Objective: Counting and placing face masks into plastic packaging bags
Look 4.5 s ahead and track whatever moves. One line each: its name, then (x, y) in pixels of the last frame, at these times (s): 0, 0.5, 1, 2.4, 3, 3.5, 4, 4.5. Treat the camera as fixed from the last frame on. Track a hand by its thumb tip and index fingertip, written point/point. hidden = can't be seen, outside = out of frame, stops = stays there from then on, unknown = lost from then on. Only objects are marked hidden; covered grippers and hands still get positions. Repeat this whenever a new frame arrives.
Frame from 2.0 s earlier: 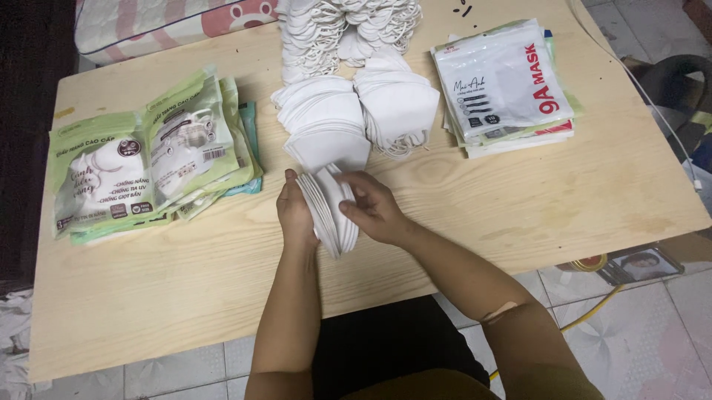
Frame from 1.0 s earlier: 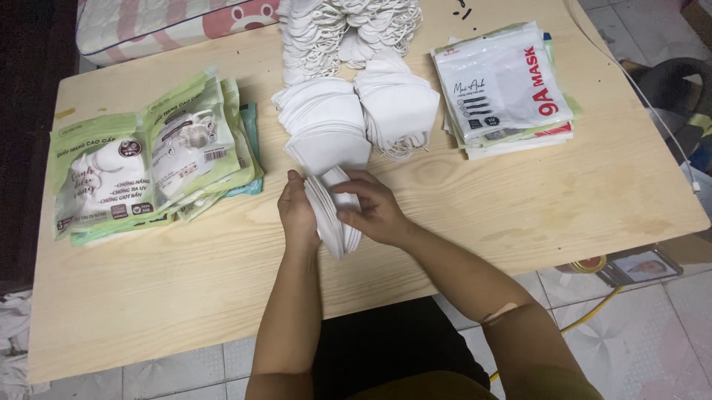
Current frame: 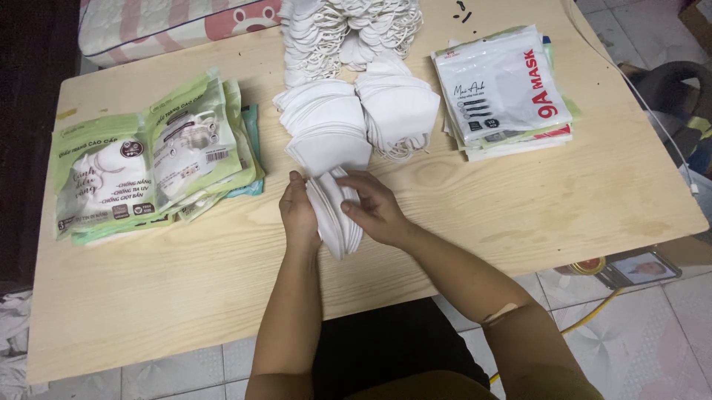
stack of white face masks: (333, 212) (332, 212) (333, 212) (403, 195) (291, 172) (254, 191) (193, 272) (359, 262)
white 9A MASK plastic bag: (503, 88) (503, 88) (503, 88) (503, 88) (502, 87) (511, 100) (326, 268) (311, 274)
left hand: (295, 174)/(314, 184) (294, 174)/(312, 184) (294, 174)/(311, 185) (382, 219)/(385, 196) (311, 200)/(304, 176) (281, 218)/(282, 195) (243, 294)/(251, 268) (351, 287)/(347, 256)
right hand: (343, 203)/(335, 182) (339, 215)/(336, 186) (338, 212)/(332, 189) (422, 207)/(428, 185) (509, 135)/(497, 119) (511, 141)/(506, 124) (299, 280)/(291, 244) (371, 277)/(361, 253)

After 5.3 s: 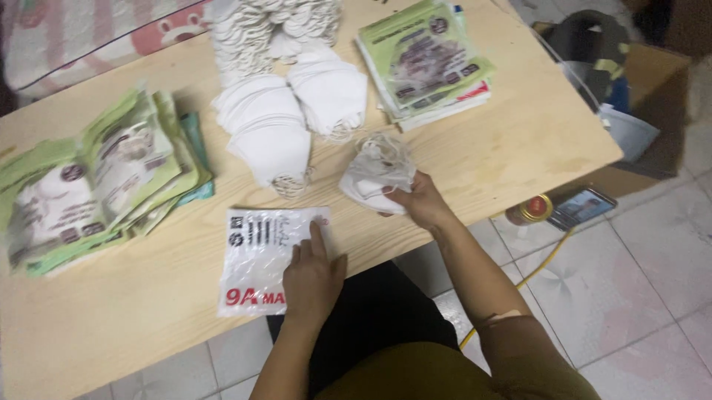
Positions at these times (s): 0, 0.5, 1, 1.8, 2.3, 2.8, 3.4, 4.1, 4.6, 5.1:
stack of white face masks: (378, 176) (377, 175) (376, 178) (297, 239) (304, 239) hidden hidden hidden hidden hidden
white 9A MASK plastic bag: (275, 260) (260, 258) (252, 258) (263, 263) (248, 255) (259, 263) (286, 269) (307, 263) (309, 262) (318, 253)
left hand: (341, 256)/(312, 222) (306, 254)/(280, 230) (279, 242)/(275, 231) (299, 244)/(272, 225) (271, 251)/(248, 235) (306, 244)/(295, 231) (336, 251)/(331, 226) (255, 260)/(266, 254) (273, 255)/(281, 252) (268, 268)/(268, 256)
right hand: (380, 191)/(382, 179) (387, 191)/(383, 178) (384, 193)/(381, 180) (311, 249)/(299, 236) (316, 242)/(305, 224) (306, 247)/(295, 245) (311, 270)/(301, 259) (334, 196)/(328, 160) (331, 225)/(329, 217) (347, 216)/(346, 209)

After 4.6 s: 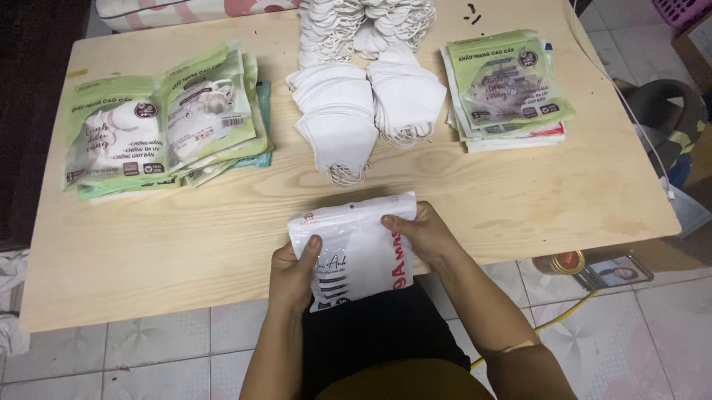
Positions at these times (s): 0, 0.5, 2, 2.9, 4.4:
white 9A MASK plastic bag: (356, 251) (366, 245) (81, 129) (92, 122) (92, 122)
left hand: (319, 236)/(325, 235) (309, 248)/(311, 235) (97, 142)/(102, 124) (305, 163)/(302, 143) (299, 151)/(303, 137)
right hand: (380, 221)/(379, 213) (396, 217)/(397, 210) (353, 237)/(347, 233) (341, 212)/(336, 197) (351, 154)/(350, 133)

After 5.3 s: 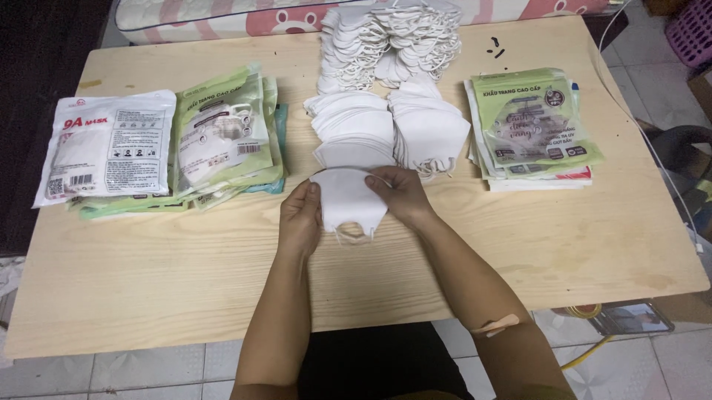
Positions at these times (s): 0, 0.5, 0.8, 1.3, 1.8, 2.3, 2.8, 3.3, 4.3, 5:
stack of white face masks: (352, 201) (324, 216) (335, 207) (345, 207) (348, 204) (348, 206) (349, 205) (346, 213) (342, 209) (344, 202)
single white face mask: hidden (356, 168) (380, 155) (360, 196) hidden hidden hidden hidden hidden hidden
single white face mask: hidden hidden hidden hidden hidden hidden hidden (354, 164) (359, 186) hidden
left hand: (314, 182)/(325, 173) (286, 192)/(288, 193) (302, 187)/(306, 185) (311, 184)/(319, 178) (313, 184)/(320, 176) (313, 186)/(318, 177) (320, 186)/(326, 174) (320, 192)/(325, 181) (310, 186)/(314, 178) (312, 184)/(315, 174)
right hand: (369, 175)/(366, 172) (368, 173)/(376, 147) (408, 146)/(414, 142) (371, 180)/(372, 162) (364, 185)/(366, 170) (375, 175)/(375, 164) (367, 180)/(367, 175) (376, 170)/(380, 152) (376, 183)/(381, 167) (356, 182)/(365, 176)

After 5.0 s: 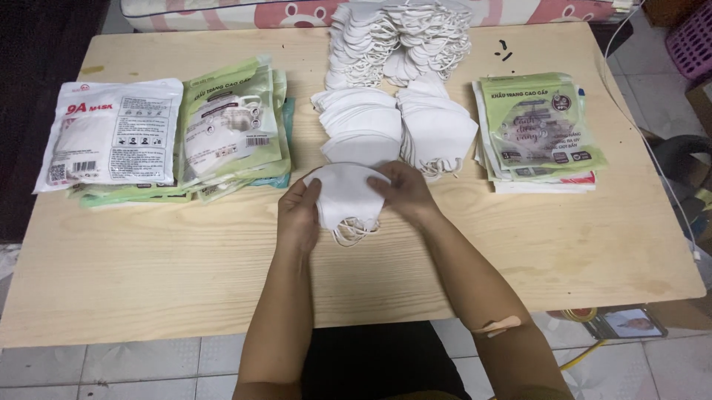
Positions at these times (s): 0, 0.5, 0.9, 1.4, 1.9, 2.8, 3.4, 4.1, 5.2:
stack of white face masks: (349, 199) (346, 200) (347, 203) (345, 203) (341, 199) (349, 204) (350, 199) (351, 197) (353, 214)
single white face mask: hidden hidden hidden hidden hidden (360, 159) (398, 138) (357, 189) hidden
left hand: (318, 180)/(321, 170) (320, 181)/(323, 173) (323, 181)/(327, 173) (322, 181)/(326, 176) (306, 181)/(309, 170) (329, 194)/(335, 185) (327, 191)/(331, 180) (316, 177)/(328, 179) (328, 192)/(333, 187)
right hand: (363, 178)/(372, 173) (357, 197)/(348, 190) (370, 186)/(358, 192) (353, 199)/(348, 194) (351, 195)/(350, 192) (386, 157)/(387, 147) (428, 140)/(436, 132) (380, 170)/(380, 161) (375, 169)/(386, 142)

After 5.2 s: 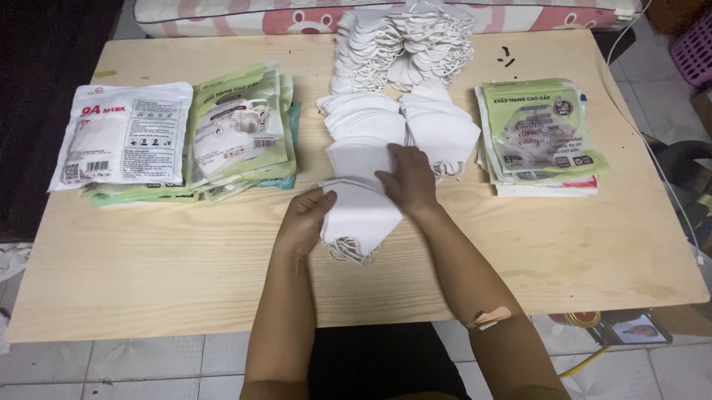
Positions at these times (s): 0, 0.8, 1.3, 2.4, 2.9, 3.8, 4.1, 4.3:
stack of white face masks: (358, 218) (352, 207) (354, 204) (355, 201) (358, 215) (360, 201) (370, 214) (371, 213)
single white face mask: (362, 162) (419, 158) (368, 191) hidden hidden hidden hidden hidden
left hand: (333, 195)/(339, 190) (328, 185)/(335, 185) (317, 181)/(329, 178) (324, 187)/(331, 188) (333, 191)/(339, 184) (332, 182)/(337, 179) (343, 191)/(348, 186) (345, 192)/(350, 188)
right hand: (380, 173)/(391, 146) (446, 142)/(452, 138) (383, 174)/(386, 164) (385, 165)/(385, 152) (385, 159)/(393, 151) (376, 177)/(381, 175) (374, 150)/(368, 101) (370, 152)/(360, 94)

